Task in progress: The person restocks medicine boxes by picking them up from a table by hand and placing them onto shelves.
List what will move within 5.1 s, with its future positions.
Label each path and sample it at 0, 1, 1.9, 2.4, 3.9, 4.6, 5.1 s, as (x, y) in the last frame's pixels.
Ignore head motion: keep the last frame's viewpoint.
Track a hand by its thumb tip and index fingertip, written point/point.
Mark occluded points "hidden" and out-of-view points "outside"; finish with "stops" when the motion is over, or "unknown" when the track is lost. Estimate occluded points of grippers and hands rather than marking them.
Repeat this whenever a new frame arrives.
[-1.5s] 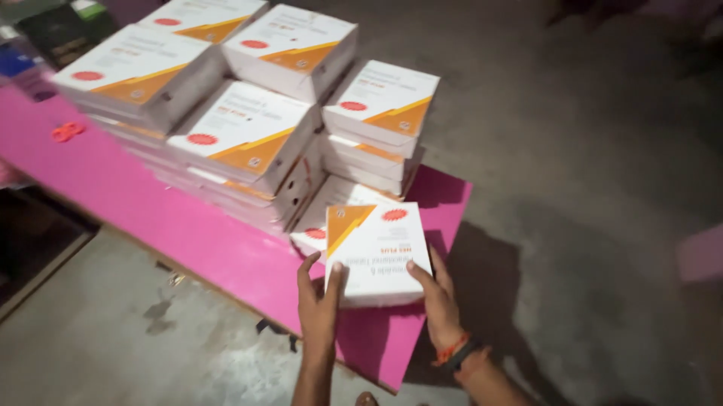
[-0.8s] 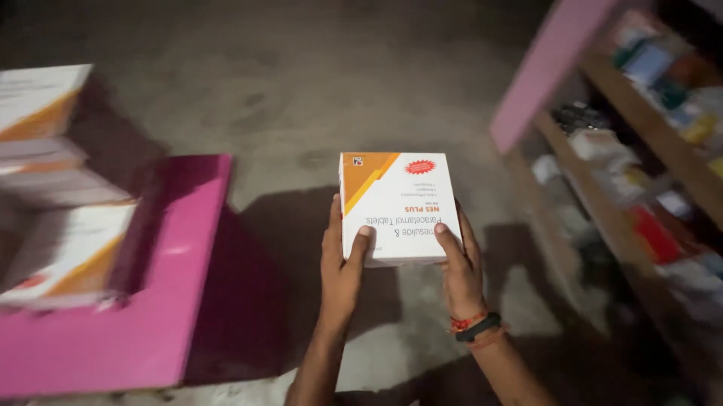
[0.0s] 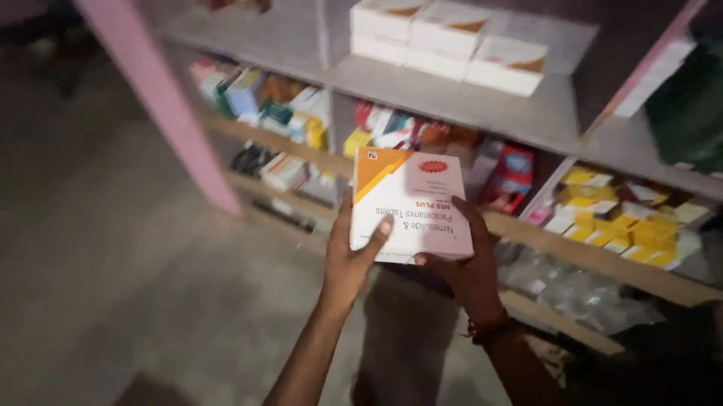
white and orange medicine box: (410, 204) (578, 24) (546, 6) stops
left hand: (388, 224)/(367, 188) (538, 46)/(516, 52) (424, 140)/(425, 143) (241, 374)/(244, 367) unknown
right hand: (418, 260)/(452, 202) (582, 50)/(620, 9) (450, 102)/(451, 90) (246, 341)/(232, 327) unknown

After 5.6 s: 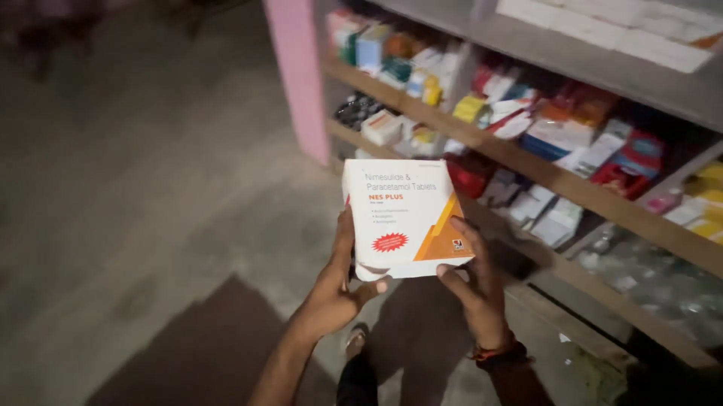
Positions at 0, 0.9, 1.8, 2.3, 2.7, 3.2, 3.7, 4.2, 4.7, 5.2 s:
white and orange medicine box: (404, 217) (535, 18) outside outside stops
left hand: (385, 282)/(353, 207) (502, 25)/outside (491, 21)/(492, 17) (446, 26)/(447, 21) (367, 106)/(366, 110) (297, 319)/(290, 315) outside outside outside outside
right hand: (441, 270)/(455, 222) (552, 40)/outside outside (494, 7)/(497, 0) (417, 73)/(413, 69) (326, 226)/(315, 229) outside outside outside outside

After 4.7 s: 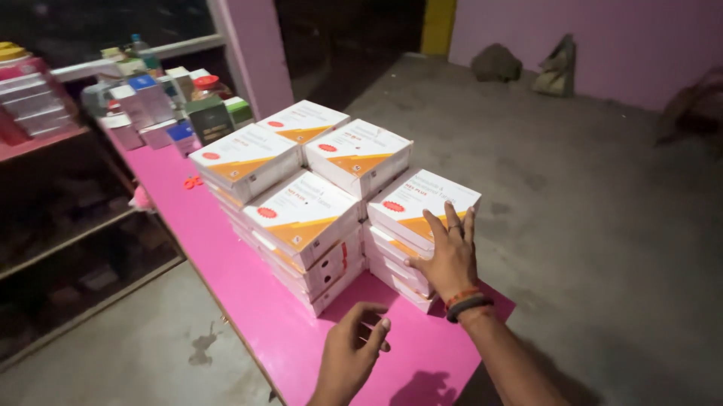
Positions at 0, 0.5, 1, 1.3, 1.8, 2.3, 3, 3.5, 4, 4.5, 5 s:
white and orange medicine box: (424, 208) (416, 222) (497, 293) outside hidden hidden hidden hidden hidden hidden hidden
left hand: (389, 323)/(386, 312) (371, 248)/(376, 251) (449, 304)/(448, 290) (581, 396)/(580, 355) outside unknown
right hand: (408, 265)/(427, 211) (425, 285)/(434, 243) (539, 343)/(569, 323) outside unknown

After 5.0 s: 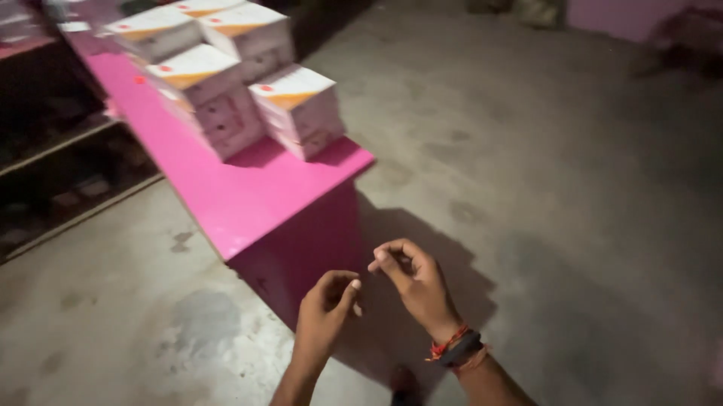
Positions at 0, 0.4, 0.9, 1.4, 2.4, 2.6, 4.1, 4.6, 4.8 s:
white and orange medicine box: (294, 92) (294, 92) (294, 92) (313, 106) (424, 181) (524, 239) hidden hidden hidden
left hand: (358, 281)/(360, 278) (297, 206)/(300, 207) (289, 160)/(291, 164) (289, 131)/(289, 138) (401, 174)/(421, 168) (492, 221)/(510, 214) unknown
right hand: (381, 253)/(376, 256) (321, 175)/(333, 167) (292, 142)/(312, 97) (316, 151)/(318, 109) (430, 217)/(484, 219) (523, 287)/(606, 305) unknown

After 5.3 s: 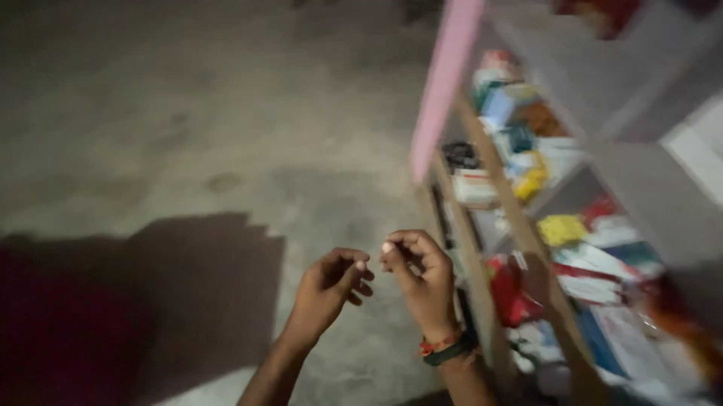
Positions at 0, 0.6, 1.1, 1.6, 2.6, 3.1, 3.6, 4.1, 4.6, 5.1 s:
white and orange medicine box: outside outside outside outside outside outside (44, 248) (273, 138) (513, 5) outside
left hand: (360, 265)/(366, 260) outside outside outside outside outside (55, 247)/(114, 222) (271, 170)/(313, 122) (459, 87)/(499, 8) outside
right hand: (389, 246)/(389, 243) outside outside outside outside outside (82, 308)/(151, 290) (302, 211)/(369, 216) (478, 126)/(624, 102) outside

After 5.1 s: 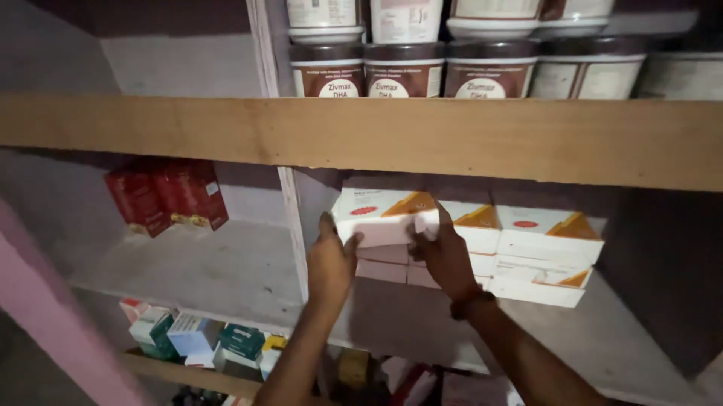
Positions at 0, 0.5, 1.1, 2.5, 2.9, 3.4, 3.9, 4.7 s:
white and orange medicine box: (384, 212) (369, 187) (388, 189) hidden hidden hidden hidden hidden
left hand: (357, 239)/(327, 217) (368, 259)/(357, 238) (335, 375)/(335, 357) unknown
right hand: (411, 230)/(429, 201) (392, 196)/(420, 207) (373, 317)/(369, 296) unknown

